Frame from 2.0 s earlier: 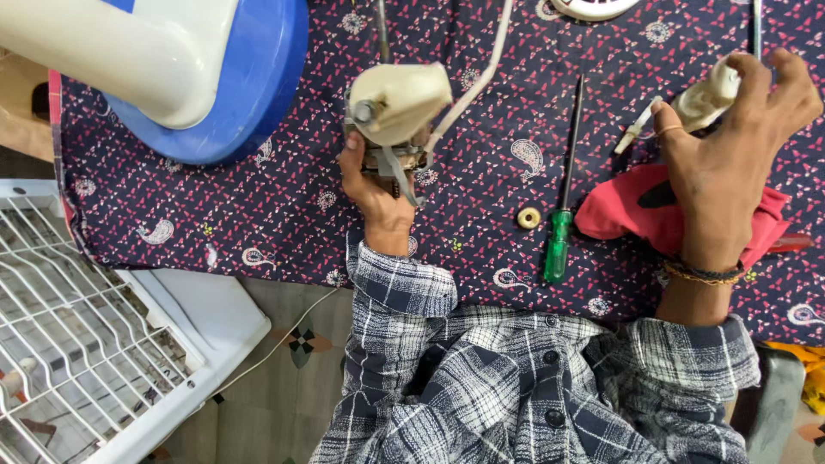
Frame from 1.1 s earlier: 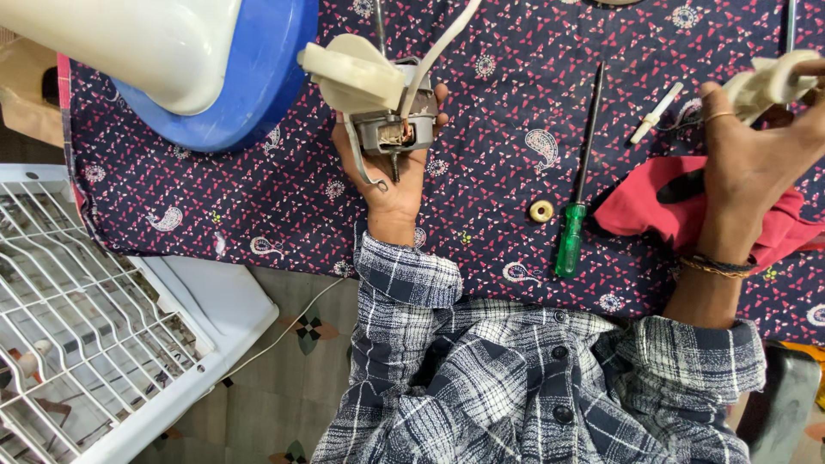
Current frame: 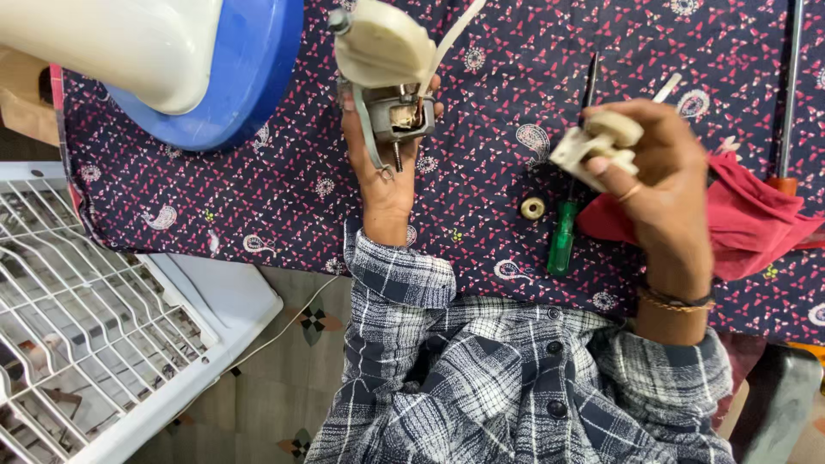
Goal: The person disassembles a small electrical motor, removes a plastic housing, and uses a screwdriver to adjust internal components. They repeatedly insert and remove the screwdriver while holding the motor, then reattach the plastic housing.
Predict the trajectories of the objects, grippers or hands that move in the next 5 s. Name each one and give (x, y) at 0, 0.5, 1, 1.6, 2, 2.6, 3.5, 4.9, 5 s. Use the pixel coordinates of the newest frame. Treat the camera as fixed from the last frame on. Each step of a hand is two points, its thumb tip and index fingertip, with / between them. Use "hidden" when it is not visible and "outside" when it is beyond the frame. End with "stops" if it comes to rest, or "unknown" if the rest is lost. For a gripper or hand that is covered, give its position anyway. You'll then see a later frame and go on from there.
metal fan motor with cream plastic bracket: (393, 103) (387, 93) (399, 95) (437, 102) (449, 88) (455, 106) (429, 97) (457, 90) (459, 100)
cream plastic gearbox housing: (597, 148) (543, 184) (541, 189) (537, 197) (534, 198) (539, 198) (684, 184) (664, 162) (664, 162)
left hand: (351, 116)/(373, 81) (364, 105)/(369, 80) (395, 110)/(367, 78) (485, 116)/(384, 73) (503, 121)/(367, 78) (496, 150)/(379, 107) (446, 175)/(373, 83) (412, 7)/(463, 39) (405, 26)/(452, 59)
right hand: (593, 160)/(611, 116) (549, 211)/(548, 147) (543, 206)/(541, 153) (534, 213)/(533, 165) (533, 214)/(529, 169) (538, 213)/(530, 169) (673, 184)/(703, 146) (546, 151)/(573, 100) (545, 144)/(578, 79)

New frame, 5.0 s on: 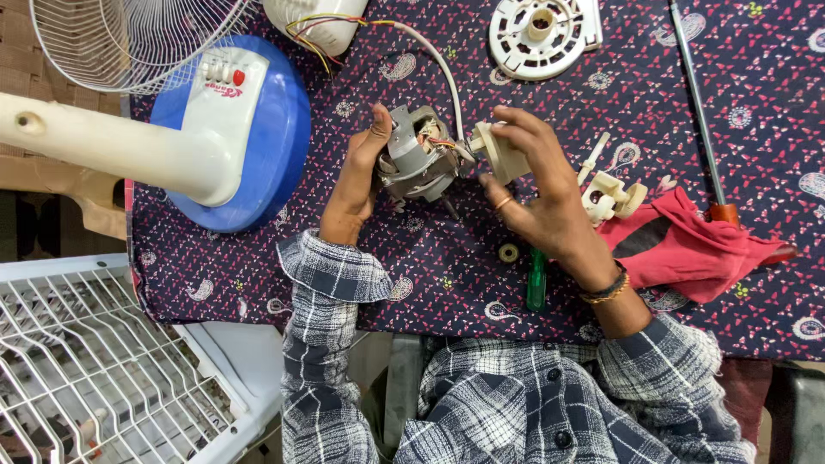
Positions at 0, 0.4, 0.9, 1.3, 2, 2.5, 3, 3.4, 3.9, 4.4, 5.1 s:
metal fan motor with cream plastic bracket: (419, 153) (423, 170) (440, 213) (450, 209) (407, 205) (397, 197) (414, 203) (426, 207) (431, 211) (443, 212) (441, 209)
left hand: (376, 108)/(419, 127) (390, 161)/(410, 145) (478, 254)/(413, 168) (490, 251)/(426, 158) (436, 254)/(385, 164) (425, 241)/(372, 159) (446, 250)/(386, 163) (459, 254)/(396, 165) (469, 257)/(412, 171) (478, 253)/(419, 169) (477, 251)/(416, 168)
right hand: (484, 178)/(492, 130) (474, 196)/(469, 154) (492, 215)/(486, 188) (509, 207)/(522, 168) (503, 202)/(525, 126) (507, 255)/(536, 184) (494, 262)/(489, 214) (494, 255)/(491, 230) (481, 236)/(484, 204) (486, 238)/(488, 215) (505, 209)/(513, 195)

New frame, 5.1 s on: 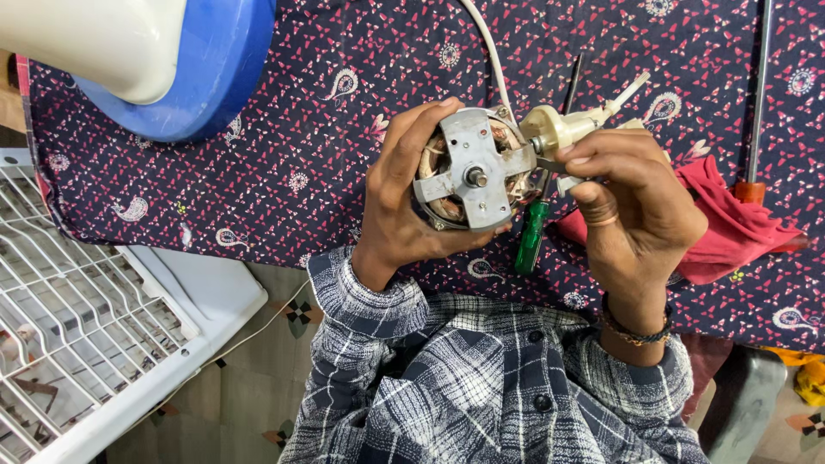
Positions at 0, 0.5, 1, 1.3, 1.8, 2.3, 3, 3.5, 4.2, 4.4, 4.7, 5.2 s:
metal fan motor with cream plastic bracket: (473, 169) (462, 168) (440, 171) (435, 172) (416, 157) (437, 172) (438, 166) (444, 158) (401, 76) (408, 49) (488, 22) (440, 85)
green-handled screwdriver: (543, 196) (543, 196) (543, 196) (543, 196) (543, 196) (543, 196) (543, 196) (543, 196) (543, 196) (543, 196) (635, 208) (616, 255)
red cloth with black patch: (717, 224) (717, 224) (717, 224) (717, 224) (717, 224) (717, 224) (717, 224) (717, 224) (698, 216) (700, 214) (685, 230) (685, 230)
left hand: (507, 225)/(448, 106) (499, 225)/(439, 102) (481, 227)/(420, 102) (473, 231)/(413, 109) (451, 214)/(382, 101) (468, 228)/(411, 111) (472, 220)/(408, 103) (484, 217)/(410, 97) (385, 61)/(412, 53) (406, 41)/(397, 18) (471, 74)/outside (437, 126)/(452, 41)
right hand: (568, 182)/(578, 163) (587, 160)/(608, 127) (565, 170)/(573, 121) (573, 164)/(577, 129) (592, 174)/(609, 123) (588, 161)/(591, 118) (570, 152)/(629, 86) (560, 166)/(618, 84) (622, 225)/(642, 192) (612, 231)/(632, 202) (542, 234)/(578, 204) (597, 282)/(591, 256)

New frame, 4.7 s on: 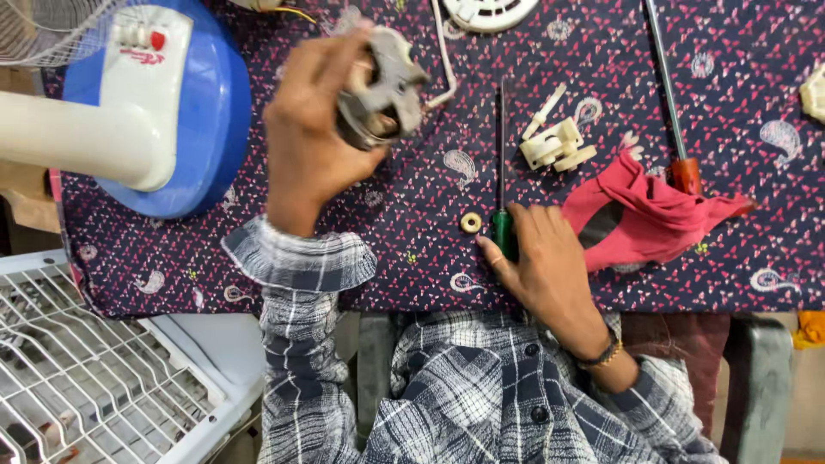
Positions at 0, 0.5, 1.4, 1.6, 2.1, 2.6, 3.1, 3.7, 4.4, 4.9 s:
metal fan motor with cream plastic bracket: (378, 88) (368, 138) (364, 150) (357, 127) (354, 71) (356, 69) (363, 77) (361, 80) (370, 78) (377, 88)
green-handled screwdriver: (501, 200) (527, 248) (465, 257) (459, 242) (464, 195) (450, 189) (451, 186) (454, 183) (461, 166) (460, 189)
left hand: (383, 126)/(365, 25) (379, 170)/(362, 105) (355, 139)/(363, 102) (333, 112)/(340, 77) (314, 40)/(326, 39) (305, 38)/(322, 48) (314, 49)/(316, 71) (313, 46)/(313, 75) (329, 48)/(335, 62) (335, 63)/(336, 56)
right hand: (487, 242)/(512, 211) (552, 277)/(544, 255) (482, 283)/(482, 257) (482, 274)/(476, 250) (484, 216)/(474, 218) (475, 198)/(455, 214) (480, 193)/(461, 216) (486, 189)/(466, 212) (479, 197)/(486, 179) (489, 189)/(473, 225)

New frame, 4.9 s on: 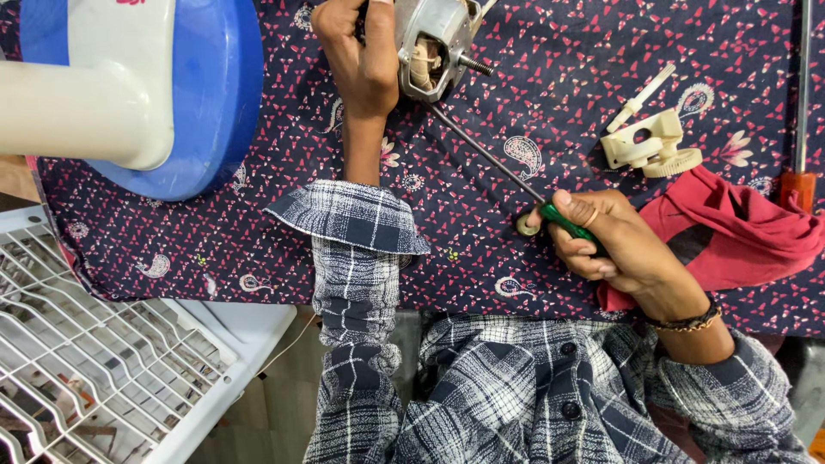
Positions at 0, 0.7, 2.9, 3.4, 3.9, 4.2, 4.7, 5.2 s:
metal fan motor with cream plastic bracket: (432, 45) (433, 46) (436, 48) (430, 46) (425, 60) (411, 59) stops
green-handled screwdriver: (528, 191) (530, 185) (558, 162) (553, 162) (506, 153) (507, 153) (488, 144) (496, 146)
left hand: (382, 7)/outside (376, 7)/(373, 24) (373, 7)/(364, 24) (375, 1)/(365, 30) (382, 19)/outside (390, 131)/(401, 125) (466, 102)/(467, 119) (458, 98)/(459, 115)
right hand: (564, 193)/(535, 232) (566, 188)/(539, 227) (594, 186)/(595, 151) (572, 188)/(576, 168) (508, 165)/(514, 169) (506, 160)/(509, 151) (496, 150)/(492, 145) (501, 147)/(490, 143)

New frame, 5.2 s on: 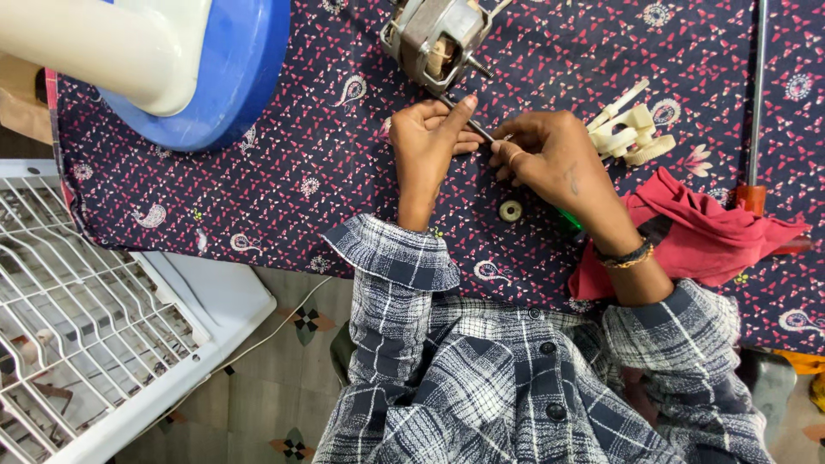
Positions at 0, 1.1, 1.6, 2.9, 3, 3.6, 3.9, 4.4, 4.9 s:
green-handled screwdriver: (498, 144) (495, 171) (481, 188) (481, 190) (476, 193) (471, 197) (474, 195) stops
left hand: (469, 97)/(467, 114) (466, 119)/(465, 130) (448, 119)/(459, 112) (445, 122)/(458, 118) (452, 124)/(459, 130) (441, 128)/(452, 115) stops
right hand: (503, 144)/(493, 140) (479, 169)/(492, 157) (477, 186)/(483, 189) (473, 183)/(466, 180) (461, 191)/(470, 183) (470, 193)/(462, 201) (471, 196)/(464, 196) stops

